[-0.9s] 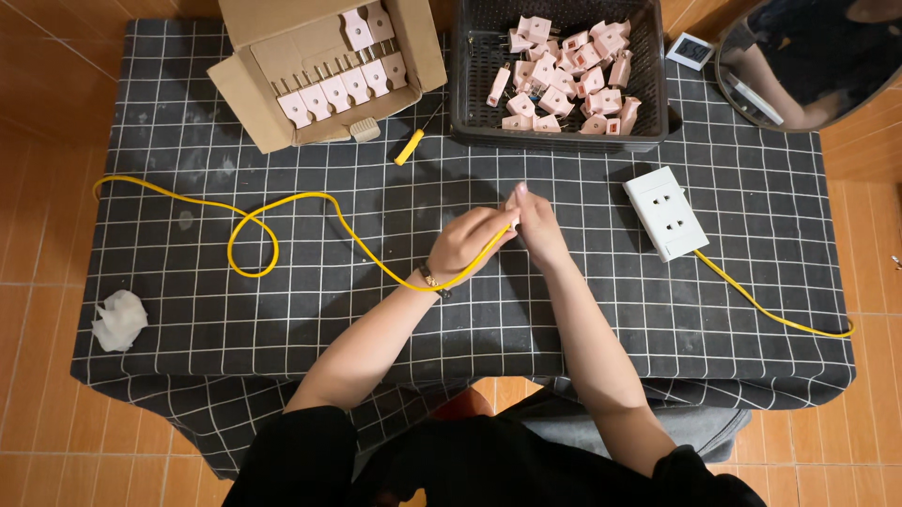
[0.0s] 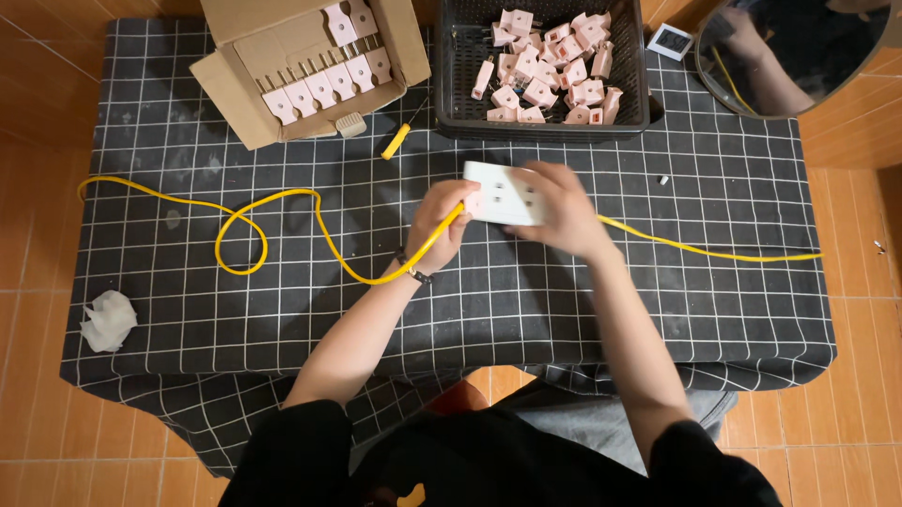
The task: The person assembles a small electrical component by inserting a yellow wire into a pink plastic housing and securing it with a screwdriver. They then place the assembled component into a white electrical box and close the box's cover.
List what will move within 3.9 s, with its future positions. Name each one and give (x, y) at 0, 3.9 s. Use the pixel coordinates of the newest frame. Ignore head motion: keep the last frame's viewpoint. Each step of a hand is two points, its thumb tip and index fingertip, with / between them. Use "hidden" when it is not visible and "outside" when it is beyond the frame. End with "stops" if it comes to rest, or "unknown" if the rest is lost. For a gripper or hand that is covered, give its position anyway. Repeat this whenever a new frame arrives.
white power strip with yellow cord: (507, 194) (493, 213)

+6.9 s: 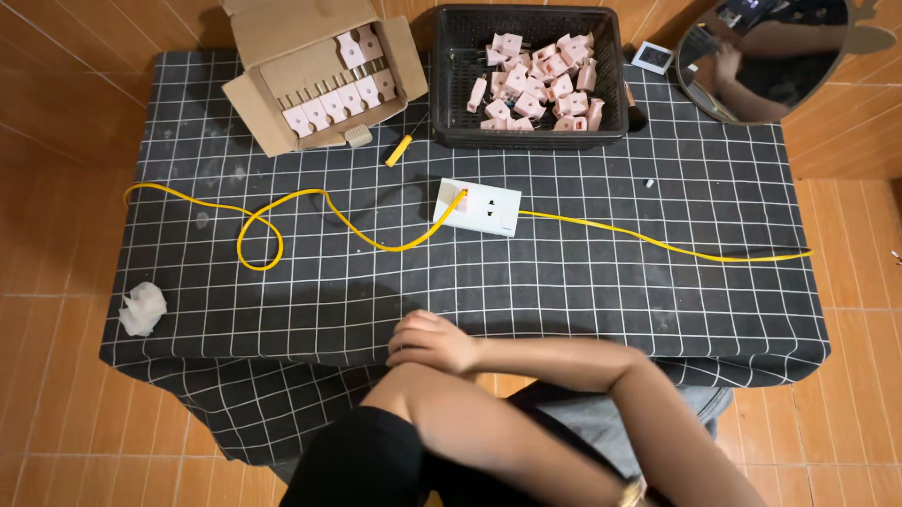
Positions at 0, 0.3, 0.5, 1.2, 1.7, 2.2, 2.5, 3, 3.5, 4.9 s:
right hand: (394, 361)/(390, 358) (357, 419)/(313, 390) (357, 467)/(381, 447) (488, 321)/(487, 303) (480, 238)/(499, 164) (478, 237)/(489, 175) (478, 236)/(489, 174) (477, 235)/(501, 160) (479, 236)/(490, 175) (483, 224)/(505, 167)

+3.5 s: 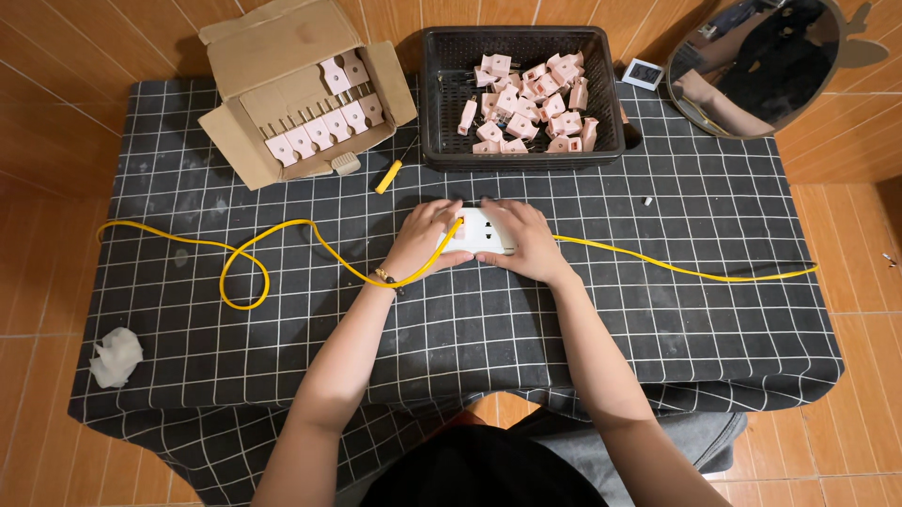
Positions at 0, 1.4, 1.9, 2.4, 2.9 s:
right hand: (475, 263)/(484, 200) (479, 250)/(499, 191) (475, 250)/(506, 182) (479, 240)/(524, 169) (483, 236)/(537, 166)

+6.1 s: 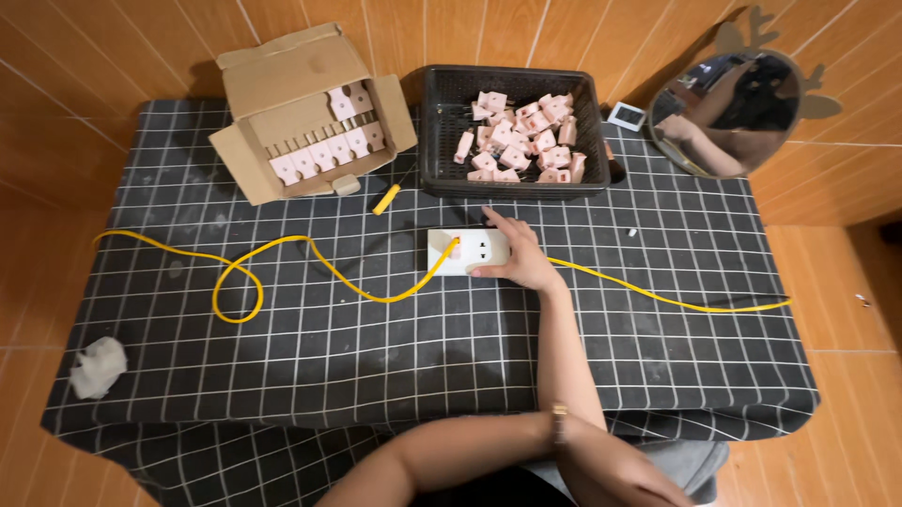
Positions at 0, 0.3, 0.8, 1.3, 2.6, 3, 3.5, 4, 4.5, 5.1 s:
left hand: outside (554, 474)/(577, 458) (447, 295)/(421, 239) (463, 277)/(452, 215) (460, 275)/(444, 213) (460, 272)/(450, 213) (463, 274)/(456, 211) (464, 271)/(455, 214) (463, 272)/(454, 221) (461, 271)/(448, 212)

